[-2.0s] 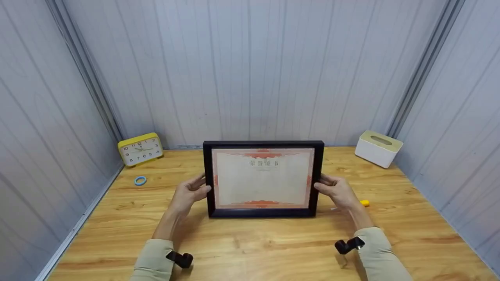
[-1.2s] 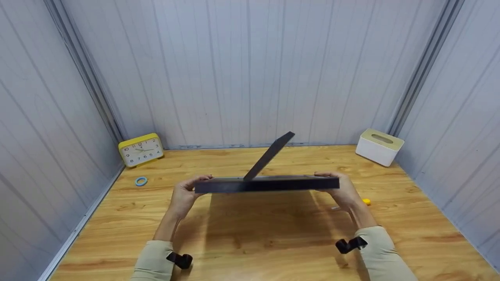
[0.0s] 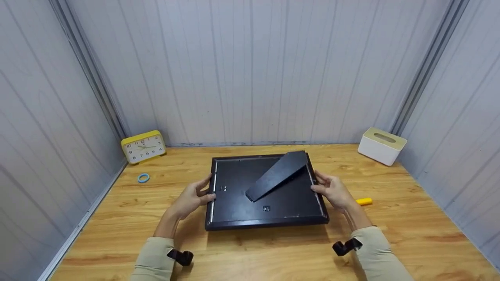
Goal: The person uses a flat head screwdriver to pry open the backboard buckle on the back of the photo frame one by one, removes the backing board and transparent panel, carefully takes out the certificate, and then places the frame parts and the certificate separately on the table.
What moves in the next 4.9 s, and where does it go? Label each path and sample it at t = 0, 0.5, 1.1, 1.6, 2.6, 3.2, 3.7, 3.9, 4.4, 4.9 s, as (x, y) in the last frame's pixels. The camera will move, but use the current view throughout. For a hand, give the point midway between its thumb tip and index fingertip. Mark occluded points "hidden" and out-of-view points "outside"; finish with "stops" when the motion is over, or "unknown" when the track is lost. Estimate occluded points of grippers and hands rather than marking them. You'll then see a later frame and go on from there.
black photo frame: (264, 190) (261, 200) (262, 206) stops
yellow-handled screwdriver: (360, 202) (360, 202) (360, 202) (360, 202) (360, 202) (353, 204) (359, 190) (356, 186) (338, 186) (317, 192)
left hand: (211, 184) (213, 193) (214, 200) stops
right hand: (309, 177) (303, 190) (303, 195) (304, 196) (352, 191) (356, 201) (362, 188) (358, 185) (343, 184) (323, 187)

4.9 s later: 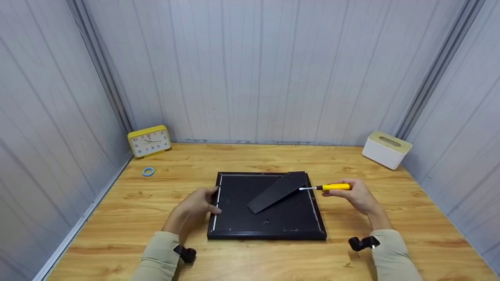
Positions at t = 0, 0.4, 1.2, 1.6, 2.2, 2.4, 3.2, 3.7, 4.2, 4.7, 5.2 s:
yellow-handled screwdriver: (327, 187) (302, 189) (261, 194) (246, 194) (240, 197) (240, 197) (234, 192) (224, 186) (217, 184) stops
right hand: (326, 187) (302, 188) (261, 194) (246, 194) (239, 197) (239, 198) (230, 194) (221, 191) (212, 191) stops

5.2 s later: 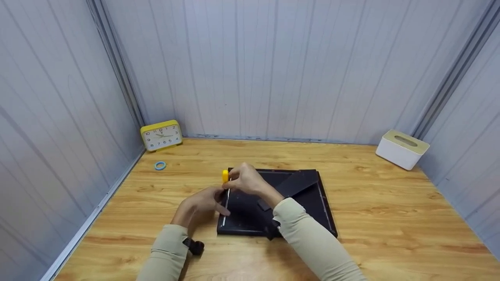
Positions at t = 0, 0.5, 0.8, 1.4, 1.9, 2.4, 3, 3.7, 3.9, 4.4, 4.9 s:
yellow-handled screwdriver: (225, 179) (240, 184) (245, 191) (256, 179) (248, 178) (251, 178) (251, 179) (249, 179) (249, 178) (247, 173) (244, 169)
right hand: (221, 185) (236, 187) (244, 192) (256, 182) (250, 179) (251, 179) (251, 179) (249, 179) (249, 179) (245, 174) (239, 171)

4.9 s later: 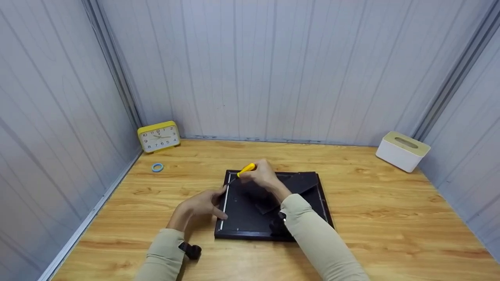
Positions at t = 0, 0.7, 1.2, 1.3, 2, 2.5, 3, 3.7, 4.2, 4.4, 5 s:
yellow-handled screwdriver: (242, 172) (236, 165) (230, 165) (230, 165) (241, 173) (245, 181) (250, 182) (288, 172) (318, 190) stops
left hand: (226, 199) (225, 199) (226, 199) (226, 200) (226, 199) (225, 199) (225, 199) (225, 199) (224, 199) (225, 200) (219, 190)
right hand: (237, 173) (229, 171) (225, 170) (225, 170) (238, 176) (246, 183) (250, 185) (286, 180) (316, 204) stops

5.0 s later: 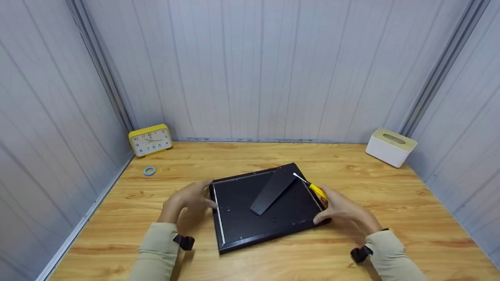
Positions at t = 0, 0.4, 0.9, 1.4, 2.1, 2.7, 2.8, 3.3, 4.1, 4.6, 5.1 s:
black photo frame: (264, 205) (265, 205) (263, 207) (265, 210) (268, 219) stops
yellow-handled screwdriver: (312, 187) (310, 186) (309, 183) (296, 195) (302, 187) (298, 179) (298, 179) (299, 178) (301, 181) (300, 184) (292, 186)
left hand: (212, 191) (217, 193) (215, 203) (218, 192) (229, 215) (232, 218) stops
right hand: (310, 203) (310, 200) (307, 197) (296, 212) (303, 206) (300, 196) (300, 196) (301, 196) (301, 189) (303, 185) (295, 187)

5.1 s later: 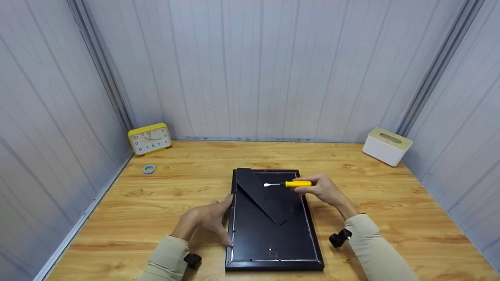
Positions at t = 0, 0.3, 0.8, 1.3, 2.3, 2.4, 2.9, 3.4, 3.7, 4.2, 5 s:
yellow-handled screwdriver: (289, 184) (277, 196) (263, 215) (258, 221) (257, 222) (255, 221) (240, 214) (234, 211) (242, 215) (253, 210) (256, 186)
right hand: (292, 185) (280, 196) (263, 214) (259, 221) (256, 223) (253, 222) (238, 221) (231, 219) (240, 221) (251, 212) (256, 187)

